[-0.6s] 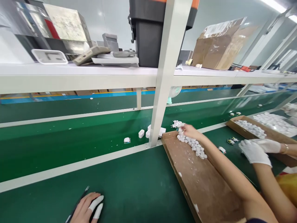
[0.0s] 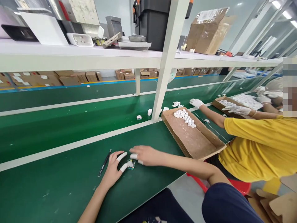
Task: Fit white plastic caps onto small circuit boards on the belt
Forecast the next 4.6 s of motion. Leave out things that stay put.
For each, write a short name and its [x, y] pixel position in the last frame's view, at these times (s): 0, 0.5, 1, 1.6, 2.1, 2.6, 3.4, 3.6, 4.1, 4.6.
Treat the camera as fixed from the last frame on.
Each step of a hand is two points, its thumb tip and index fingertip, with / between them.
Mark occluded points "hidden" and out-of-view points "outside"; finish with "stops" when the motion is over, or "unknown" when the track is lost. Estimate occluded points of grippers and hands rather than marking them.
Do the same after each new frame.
small green circuit board: [131, 164] [132, 165] [135, 167] stops
white plastic cap: [178, 136] [180, 135] [151, 158] [139, 166] stops
left hand: [126, 163]/[127, 154] [132, 169]/[132, 162] [135, 173]/[133, 165] [134, 174]/[133, 166] [132, 168]/[133, 166] [131, 167]/[132, 167] [136, 173]/[134, 165] [134, 173]/[134, 165] [134, 173]/[134, 163] [134, 171]/[136, 164]
right hand: [140, 157]/[135, 158] [183, 140]/[178, 141] [149, 160]/[147, 155] [134, 169]/[136, 162] [137, 171]/[136, 165] [134, 167]/[135, 165] [135, 171]/[136, 165] [137, 174]/[136, 165] [137, 172]/[136, 166] [135, 170]/[136, 166]

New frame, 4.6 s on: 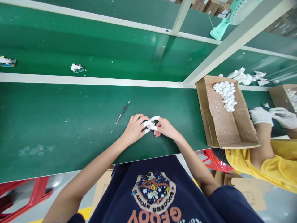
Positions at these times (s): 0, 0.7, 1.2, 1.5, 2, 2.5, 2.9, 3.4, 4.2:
small green circuit board: [150, 126] [149, 124] [149, 125] [149, 126] [149, 127] [153, 132] [152, 131] [150, 135] [166, 75]
white plastic cap: [150, 126] [149, 124] [149, 125] [149, 126] [149, 125] [152, 128] [151, 128] [150, 132] [165, 73]
left hand: [148, 128]/[152, 123] [148, 127]/[149, 122] [148, 128]/[148, 123] [147, 128]/[148, 123] [150, 129]/[151, 127] [153, 140]/[150, 129] [149, 132]/[149, 129] [149, 134]/[147, 130] [146, 130]/[149, 126]
right hand: [150, 129]/[150, 124] [150, 126]/[150, 123] [150, 124]/[150, 123] [149, 127]/[150, 124] [155, 133]/[153, 125] [160, 131]/[153, 128] [158, 131]/[151, 127] [156, 137]/[151, 127] [164, 77]/[167, 72]

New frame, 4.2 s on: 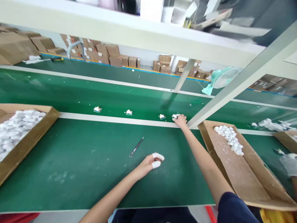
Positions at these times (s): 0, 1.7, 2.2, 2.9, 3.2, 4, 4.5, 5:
small green circuit board: [175, 117] hidden [217, 126] stops
white plastic cap: [175, 116] hidden [216, 124] stops
small green circuit board: [162, 116] [162, 154] [161, 154] [165, 162] [166, 166] [163, 164] stops
white plastic cap: hidden [226, 168] [230, 172] [190, 166] [185, 169] [164, 167] stops
left hand: [162, 164]/[164, 161] [158, 155]/[160, 148] [159, 156]/[160, 149] [160, 163]/[162, 155] [163, 169]/[164, 160] [162, 168]/[164, 162] [164, 168]/[163, 159] [165, 169]/[163, 158]
right hand: [174, 118]/[176, 115] [234, 178]/[224, 176] [236, 181]/[229, 179] [200, 169]/[191, 164] [185, 169]/[181, 166] [165, 167]/[166, 164] [164, 164]/[163, 161] [165, 168]/[163, 162]

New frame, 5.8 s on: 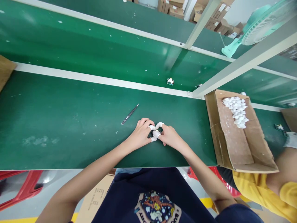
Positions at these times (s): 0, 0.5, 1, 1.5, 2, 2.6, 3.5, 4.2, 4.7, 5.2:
left hand: [155, 137]/[155, 131] [155, 138]/[155, 131] [156, 137]/[156, 131] [153, 135]/[155, 130] [153, 136]/[156, 131] [155, 137]/[155, 132] [153, 136]/[155, 132] [154, 140]/[153, 137] stops
right hand: [158, 134]/[158, 132] [158, 138]/[156, 131] [157, 132]/[155, 130] [162, 139]/[164, 141] [157, 136]/[156, 134] [159, 139]/[157, 134] [155, 140]/[160, 136] [159, 140]/[164, 143] [162, 135]/[157, 133] [160, 136]/[161, 137]

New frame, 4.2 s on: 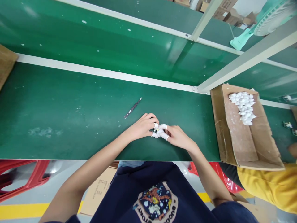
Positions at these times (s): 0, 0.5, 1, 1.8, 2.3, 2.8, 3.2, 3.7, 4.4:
left hand: [157, 134]/[156, 131] [157, 133]/[156, 129] [159, 134]/[156, 130] [159, 135]/[161, 131] [160, 135]/[161, 124] stops
right hand: [161, 134]/[166, 137] [165, 130]/[160, 127] [162, 130]/[164, 132] [162, 137]/[162, 134] [163, 131]/[161, 130] [162, 139]/[161, 125] [160, 135]/[158, 124] [159, 134]/[161, 123] [160, 137]/[161, 128]

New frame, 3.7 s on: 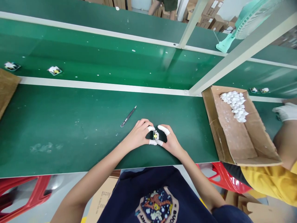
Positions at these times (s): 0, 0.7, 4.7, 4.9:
small green circuit board: [55, 71] [55, 71] [153, 127] [156, 126]
left hand: [156, 144]/[154, 131] [156, 142]/[156, 131] [150, 132]/[154, 124] [152, 131]/[154, 122]
right hand: [156, 140]/[156, 129] [157, 143]/[156, 134] [159, 132]/[154, 126] [193, 114]/[192, 104]

